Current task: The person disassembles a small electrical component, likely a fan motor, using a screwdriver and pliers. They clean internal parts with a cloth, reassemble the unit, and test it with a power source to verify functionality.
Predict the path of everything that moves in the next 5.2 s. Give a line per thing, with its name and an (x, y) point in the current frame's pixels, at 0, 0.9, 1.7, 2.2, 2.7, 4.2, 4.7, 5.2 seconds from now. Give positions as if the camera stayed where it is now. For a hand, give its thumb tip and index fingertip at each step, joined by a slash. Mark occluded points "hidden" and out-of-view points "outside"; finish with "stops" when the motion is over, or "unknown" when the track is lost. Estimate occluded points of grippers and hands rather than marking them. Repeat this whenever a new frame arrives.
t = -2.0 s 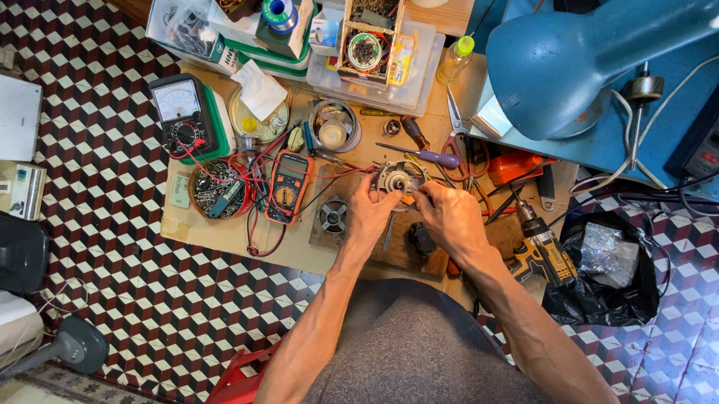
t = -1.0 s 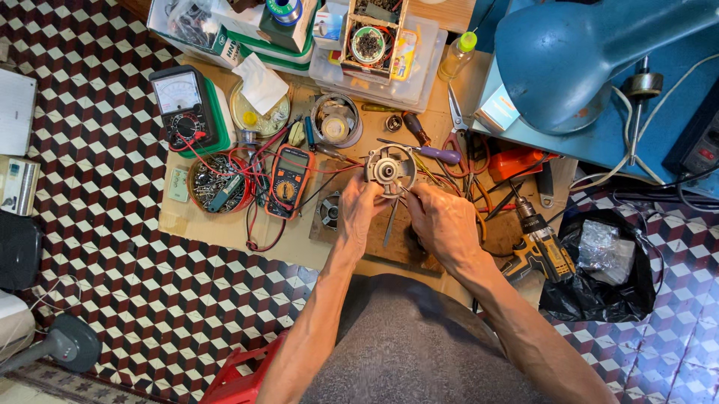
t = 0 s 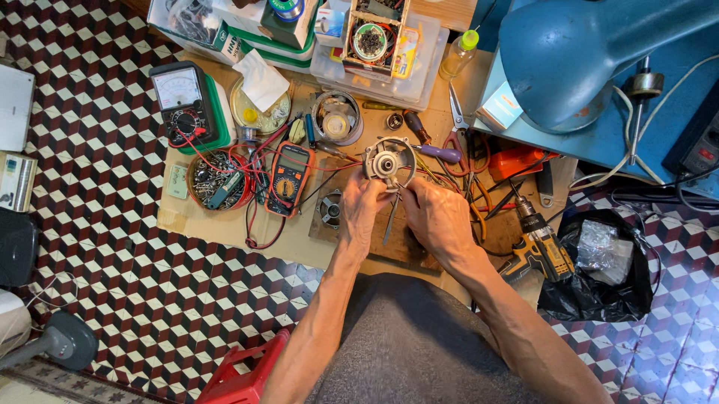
round metal motor end cover: (390, 163) (388, 175) (376, 192) stops
metal tweezers: hidden (403, 182) (453, 224) (447, 226) (426, 224) (470, 212) (472, 207) (475, 203)
small stained wad: hidden hidden (435, 196) (438, 198) (405, 203) (459, 187) (460, 183) (462, 180)
left hand: (379, 182)/(380, 165) (378, 186)/(377, 173) (375, 208)/(360, 192) (410, 215)/(419, 204) (402, 216)/(411, 203) (451, 189)/(454, 193) (482, 207)/(482, 183) (345, 179)/(340, 171)
right hand: (403, 193)/(410, 195) (403, 184)/(414, 190) (445, 206)/(443, 219) (452, 212)/(440, 220) (416, 222)/(419, 214) (467, 225)/(470, 223) (552, 240)/(545, 237) (475, 210)/(472, 207)

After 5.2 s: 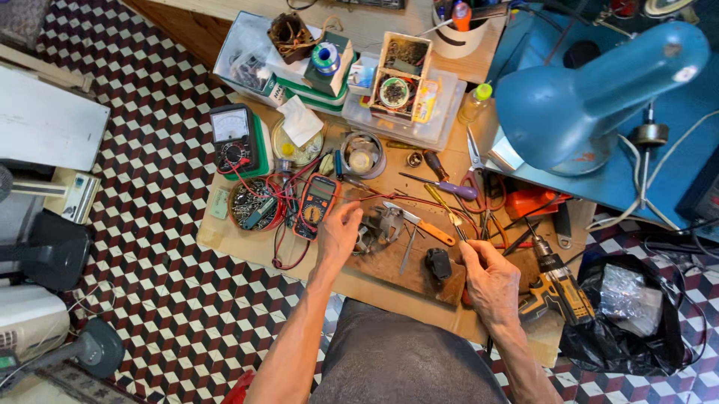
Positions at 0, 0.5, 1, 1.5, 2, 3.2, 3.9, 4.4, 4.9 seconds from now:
metal tweezers: (465, 240) (436, 222) (418, 216) (402, 204) (385, 179) (424, 180) (396, 155) (376, 137) (397, 181)
small stained wad: (455, 220) (431, 206) (417, 199) (401, 188) (383, 164) (431, 147) (401, 114) (372, 102) (392, 161)
small clear plastic bottle with pale yellow cap: (361, 159) (361, 159) (358, 159) (316, 123) (329, 128) (402, 188) (377, 160) (355, 146) (359, 149)
small piece of white tissue: hidden hidden hidden (343, 147) (343, 147) (364, 161) (327, 139) (318, 153) (346, 171)
left hand: (358, 213)/(356, 206) (340, 145)/(336, 136) (352, 175)/(357, 138) (330, 135)/(316, 114) (338, 142)/(324, 124) (360, 166)/(359, 157) (320, 133)/(322, 138) (301, 154)/(305, 156) (328, 171)/(333, 164)
right hand: (464, 246)/(463, 244) (433, 232)/(433, 233) (414, 222)/(413, 224) (400, 211)/(399, 214) (383, 187)/(380, 190) (425, 175)/(418, 174) (396, 143)/(388, 145) (372, 126)/(368, 130) (395, 175)/(390, 179)

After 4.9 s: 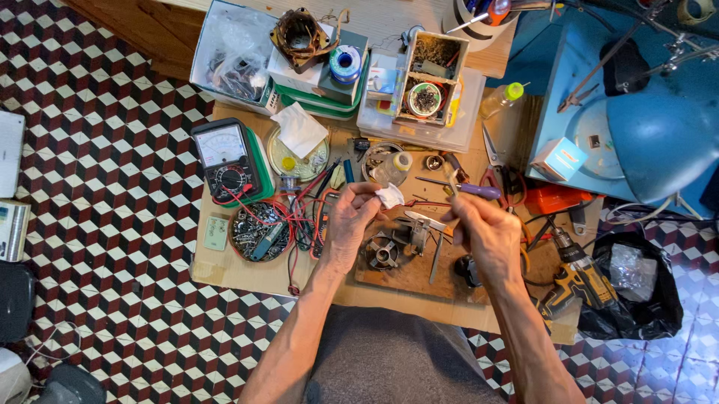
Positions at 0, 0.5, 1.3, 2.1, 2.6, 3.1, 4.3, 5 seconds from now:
metal tweezers: (458, 208) (455, 250) (485, 278) (489, 278) (500, 286) (496, 280) (509, 247) (507, 251)
small piece of white tissue: (390, 196) (434, 232) (451, 240) (447, 240) (434, 241) (439, 245) (472, 259) (471, 258)
left hand: (377, 203)/(378, 192) (417, 238)/(419, 230) (445, 250)/(451, 242) (440, 244)/(447, 239) (431, 241)/(436, 246) (433, 251)/(440, 239) (489, 286)/(476, 265) (468, 273)/(466, 259)
right hand: (459, 203)/(447, 204) (462, 258)/(450, 252) (483, 283)/(484, 274) (495, 292)/(497, 275) (509, 304)/(511, 288) (507, 301)/(507, 282) (495, 265)/(488, 260) (490, 266)/(487, 264)

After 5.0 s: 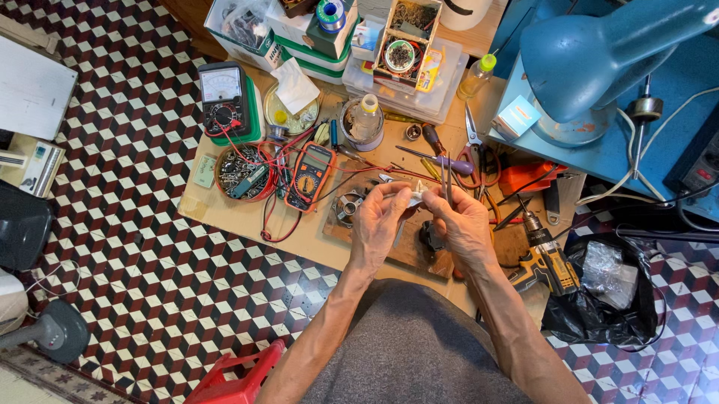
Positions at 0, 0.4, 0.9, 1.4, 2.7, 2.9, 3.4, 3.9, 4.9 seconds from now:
metal tweezers: (447, 184) (442, 187) (446, 189) (425, 188) (401, 183) (424, 181) (443, 186) (460, 184) (469, 197)
small piece of white tissue: (417, 195) (416, 196) (407, 190) (394, 192) (372, 164) (390, 173) (424, 184) (435, 177) (433, 190)
left hand: (405, 195)/(408, 188) (405, 197)/(408, 193) (395, 192)/(397, 186) (384, 196)/(387, 191) (353, 164)/(361, 160) (376, 171)/(378, 165) (412, 197)/(416, 181) (420, 193)/(424, 178) (397, 172)/(402, 174)
right hand: (429, 196)/(429, 199) (423, 201)/(423, 197) (426, 201)/(428, 196) (408, 197)/(410, 192) (387, 176)/(386, 177) (406, 180)/(405, 182) (435, 182)/(427, 179) (439, 183)/(433, 185) (451, 192)/(447, 193)

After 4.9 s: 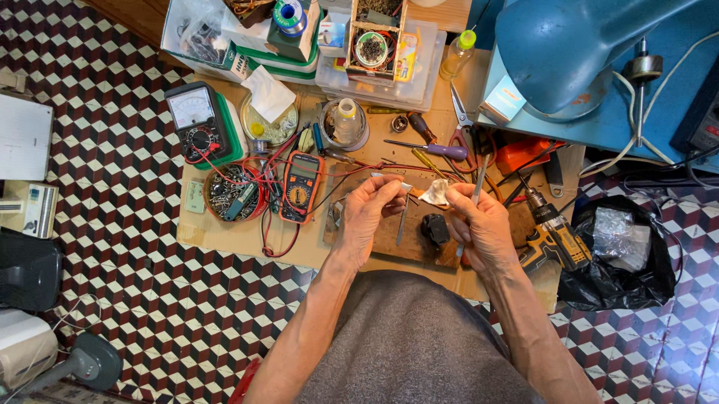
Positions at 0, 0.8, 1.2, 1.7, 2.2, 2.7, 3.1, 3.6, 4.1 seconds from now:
metal tweezers: (475, 195) (473, 193) (471, 194) (464, 196) (471, 198) (452, 212) (454, 196) (421, 205) (417, 209)
small piece of white tissue: (435, 193) (436, 194) (431, 197) (432, 194) (436, 192) (430, 197) (425, 191) (401, 188) (401, 190)
left hand: (393, 182)/(399, 180) (420, 196)/(422, 194) (412, 193)/(422, 198) (422, 202)/(422, 191) (418, 199)/(413, 192) (419, 197)/(416, 191) (416, 199)/(424, 192) (389, 195)/(393, 186) (390, 199)/(394, 188)
right hand: (454, 193)/(450, 193) (450, 192)/(445, 193) (448, 197)/(446, 196) (446, 196)/(438, 204) (452, 195)/(447, 193) (442, 201)/(435, 200) (432, 201)/(428, 198) (424, 218)/(417, 202) (422, 217)/(414, 203)

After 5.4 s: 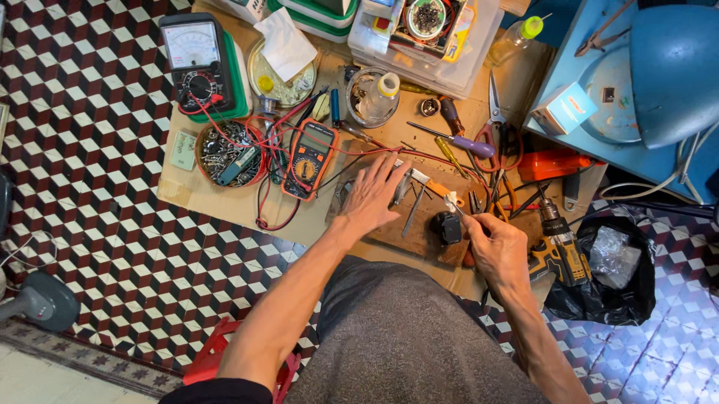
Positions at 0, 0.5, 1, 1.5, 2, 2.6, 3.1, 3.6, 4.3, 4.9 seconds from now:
round metal motor end cover: (398, 189) (408, 175) (419, 184) (420, 194) (421, 194) (424, 209) (421, 215) (421, 214) (424, 218) hidden
metal tweezers: (464, 215) (454, 193) (436, 196) (435, 202) (441, 208) (436, 211) (430, 220) hidden hidden hidden
small piece of white tissue: (452, 201) (440, 181) (417, 183) (416, 196) (425, 196) (420, 205) (419, 213) hidden hidden hidden
left hand: (397, 216)/(404, 161) (413, 207)/(400, 150) (422, 216)/(409, 153) (422, 226)/(414, 166) (428, 226)/(413, 164) (418, 235)/(430, 179) (416, 241)/(434, 189) (419, 241)/(433, 186) (417, 240)/(434, 190) (461, 213)/(436, 178)
right hand: (466, 219)/(464, 223) (459, 203)/(458, 205) (440, 200)/(446, 206) (442, 211)/(448, 209) (448, 213)/(448, 212) (444, 222)/(447, 218) (437, 220)/(434, 225) (437, 234)/(437, 222) (425, 215)/(427, 227) (466, 207)/(474, 210)

